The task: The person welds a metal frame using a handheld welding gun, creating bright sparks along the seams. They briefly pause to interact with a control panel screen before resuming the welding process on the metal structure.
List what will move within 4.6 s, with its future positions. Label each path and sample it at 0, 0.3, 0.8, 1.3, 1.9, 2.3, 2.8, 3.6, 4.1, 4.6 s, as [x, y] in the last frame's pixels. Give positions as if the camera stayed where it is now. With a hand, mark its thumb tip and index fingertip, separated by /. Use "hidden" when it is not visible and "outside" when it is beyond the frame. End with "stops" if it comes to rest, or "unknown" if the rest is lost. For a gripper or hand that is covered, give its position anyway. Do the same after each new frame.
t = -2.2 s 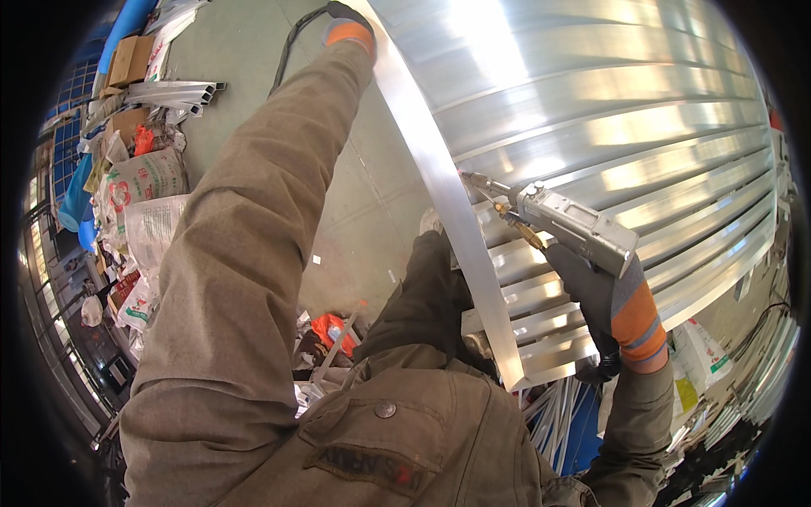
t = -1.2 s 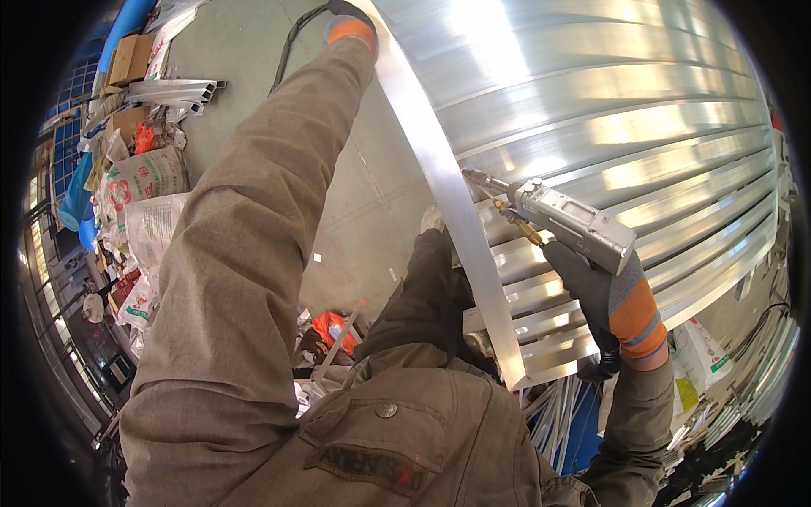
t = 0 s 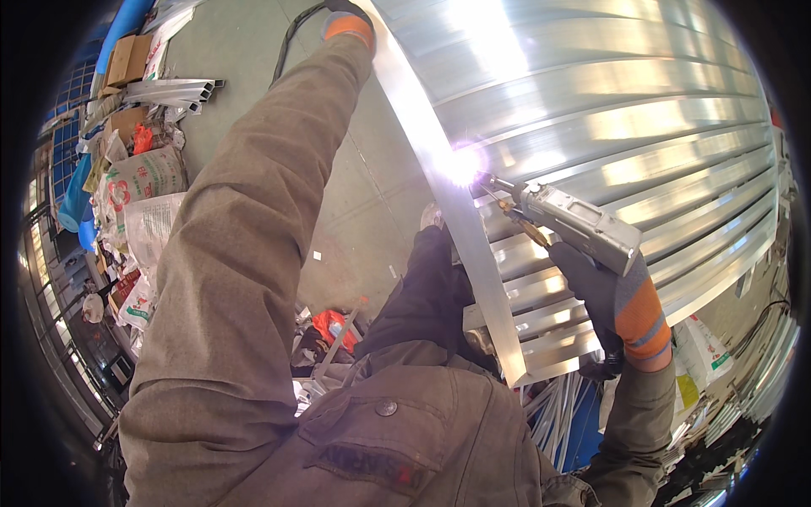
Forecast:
silver handheld laser welding gun: [575, 224] [599, 215] [576, 220] [574, 221] [571, 223] [572, 224] [574, 225] [587, 181] [560, 165] [556, 167]
left hand: [348, 31]/[341, 25] [352, 34]/[346, 28] [365, 38]/[353, 29] [357, 39]/[354, 32] [348, 38]/[347, 34] [347, 39]/[346, 34] [352, 36]/[348, 28] [358, 40]/[355, 37] stops
right hand: [556, 253]/[556, 221] [576, 247]/[576, 230] [558, 249]/[557, 216] [554, 251]/[554, 216] [555, 253]/[552, 220] [554, 255]/[552, 223] [553, 256]/[553, 220] [572, 213]/[568, 212] [546, 190]/[543, 189] [539, 194]/[536, 179]

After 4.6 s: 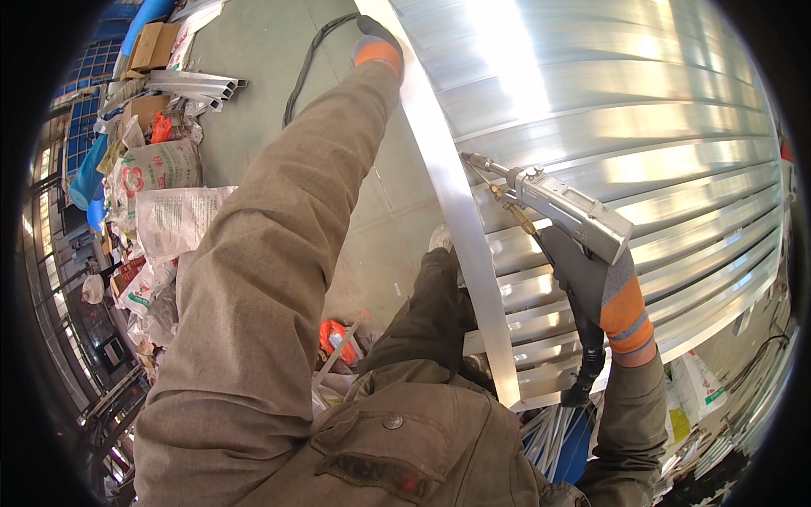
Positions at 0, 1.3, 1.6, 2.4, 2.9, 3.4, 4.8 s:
silver handheld laser welding gun: [566, 212] [569, 219] [570, 219] [592, 193] [575, 195] [570, 196] [571, 208]
left hand: [382, 63]/[378, 58] [384, 39]/[378, 52] [384, 57]/[380, 48] [381, 33]/[377, 54] [391, 49]/[384, 58] [396, 57]/[384, 61] [382, 62]/[383, 43]
right hand: [548, 237]/[546, 221] [550, 242]/[548, 233] [550, 245]/[552, 226] [573, 218]/[571, 217] [557, 222]/[557, 216] [552, 223]/[553, 220] [553, 236]/[553, 230]

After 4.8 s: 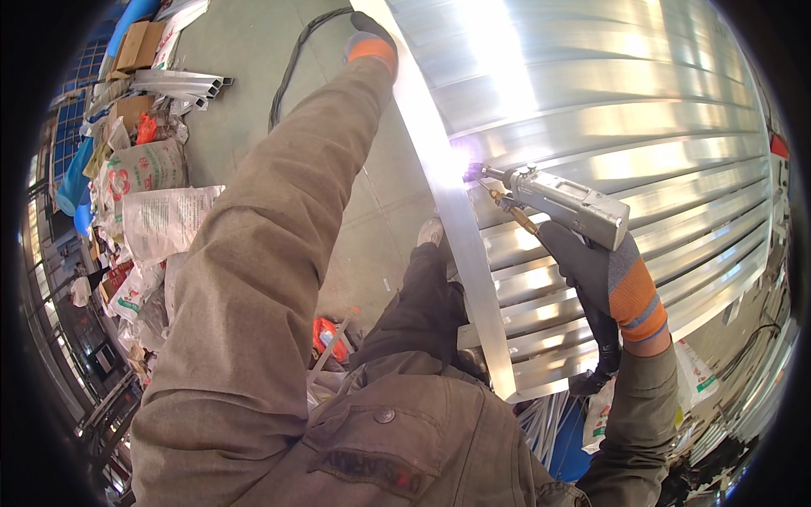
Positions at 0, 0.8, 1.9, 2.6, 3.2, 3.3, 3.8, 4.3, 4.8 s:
silver handheld laser welding gun: [565, 204] [565, 210] [571, 208] [555, 412] [491, 430] [466, 456] [443, 479] outside [292, 457]
left hand: [372, 58]/[373, 39] [376, 57]/[372, 43] [392, 58]/[377, 52] [368, 235]/[359, 236] [318, 335]/[322, 331] [315, 323]/[318, 318] [378, 329]/[406, 297] [384, 434]/[407, 435] [289, 396]/[291, 405]
right hand: [548, 231]/[547, 225] [546, 238]/[546, 224] [558, 239]/[555, 225] [538, 430]/[532, 423] [472, 449]/[481, 428] [442, 469]/[458, 446] [401, 479]/[432, 473] outside [281, 489]/[288, 498]

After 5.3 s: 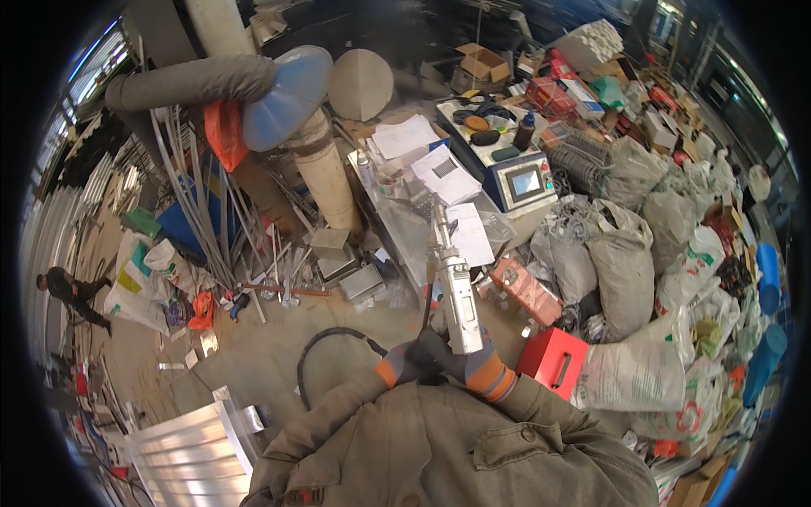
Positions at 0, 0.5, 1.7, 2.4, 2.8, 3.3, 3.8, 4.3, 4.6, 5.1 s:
silver handheld laser welding gun: [457, 298] [491, 267] [493, 297] [493, 301] [489, 301] [484, 312] [481, 313] [482, 313] [479, 310] [474, 312]
left hand: [439, 370]/[445, 351] [494, 329]/[489, 305] [498, 332]/[485, 331] [498, 334]/[488, 334] [501, 330]/[490, 334] stops
right hand: [429, 338]/[432, 319] [482, 289]/[486, 272] [489, 295]/[486, 289] [487, 301]/[493, 295] [497, 305]/[499, 296] [532, 261]/[534, 257] [540, 244]/[539, 241] [543, 233]/[541, 231] [543, 214]/[541, 210] [537, 201]/[537, 195]

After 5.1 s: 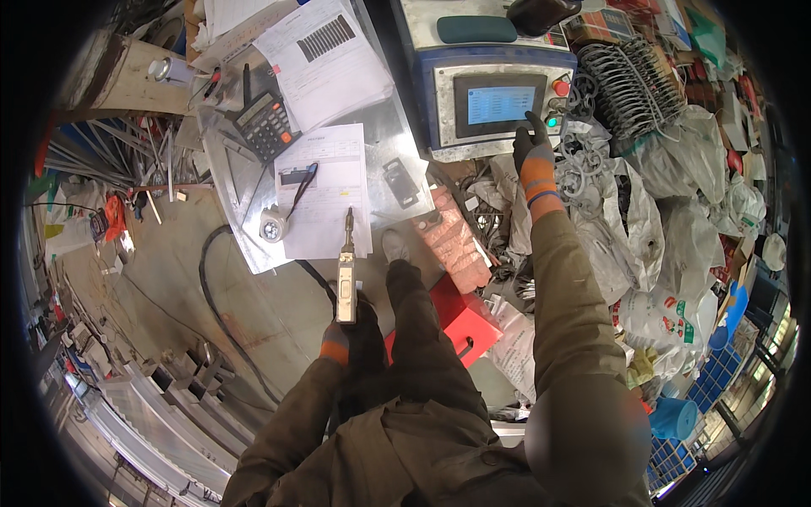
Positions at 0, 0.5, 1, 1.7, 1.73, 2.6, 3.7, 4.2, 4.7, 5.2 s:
left hand: [366, 323]/[360, 323] [363, 323]/[357, 323] [363, 322]/[359, 324] [364, 339]/[361, 329] [364, 339]/[361, 330] [359, 335]/[357, 332] [361, 323]/[358, 328] [359, 325]/[356, 331] [354, 325]/[353, 327] [369, 324]/[359, 318]
right hand: [517, 128]/[524, 114] [504, 125]/[511, 107] [502, 120]/[507, 100] [518, 125]/[528, 111] [517, 125]/[527, 111] [504, 127]/[515, 115] [504, 124]/[516, 109] [511, 129]/[525, 116] [510, 130]/[524, 118] [520, 143]/[533, 128]

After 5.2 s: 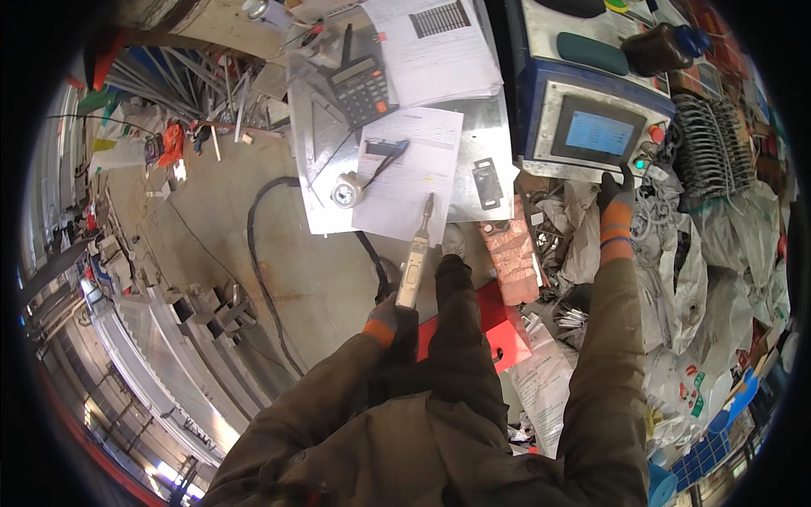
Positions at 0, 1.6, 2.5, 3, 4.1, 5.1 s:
silver handheld laser welding gun: [412, 270] [199, 352] [166, 393] [162, 392] [173, 406] [185, 398]
left hand: [413, 310]/[404, 301] [234, 392]/[236, 375] [173, 385]/[172, 376] [247, 433]/[251, 426] [291, 425]/[301, 431] unknown
right hand: [602, 174]/[617, 163] [249, 381]/[232, 358] [174, 407]/[173, 399] [167, 396]/[169, 393] [169, 406]/[173, 409] [183, 398]/[187, 399]

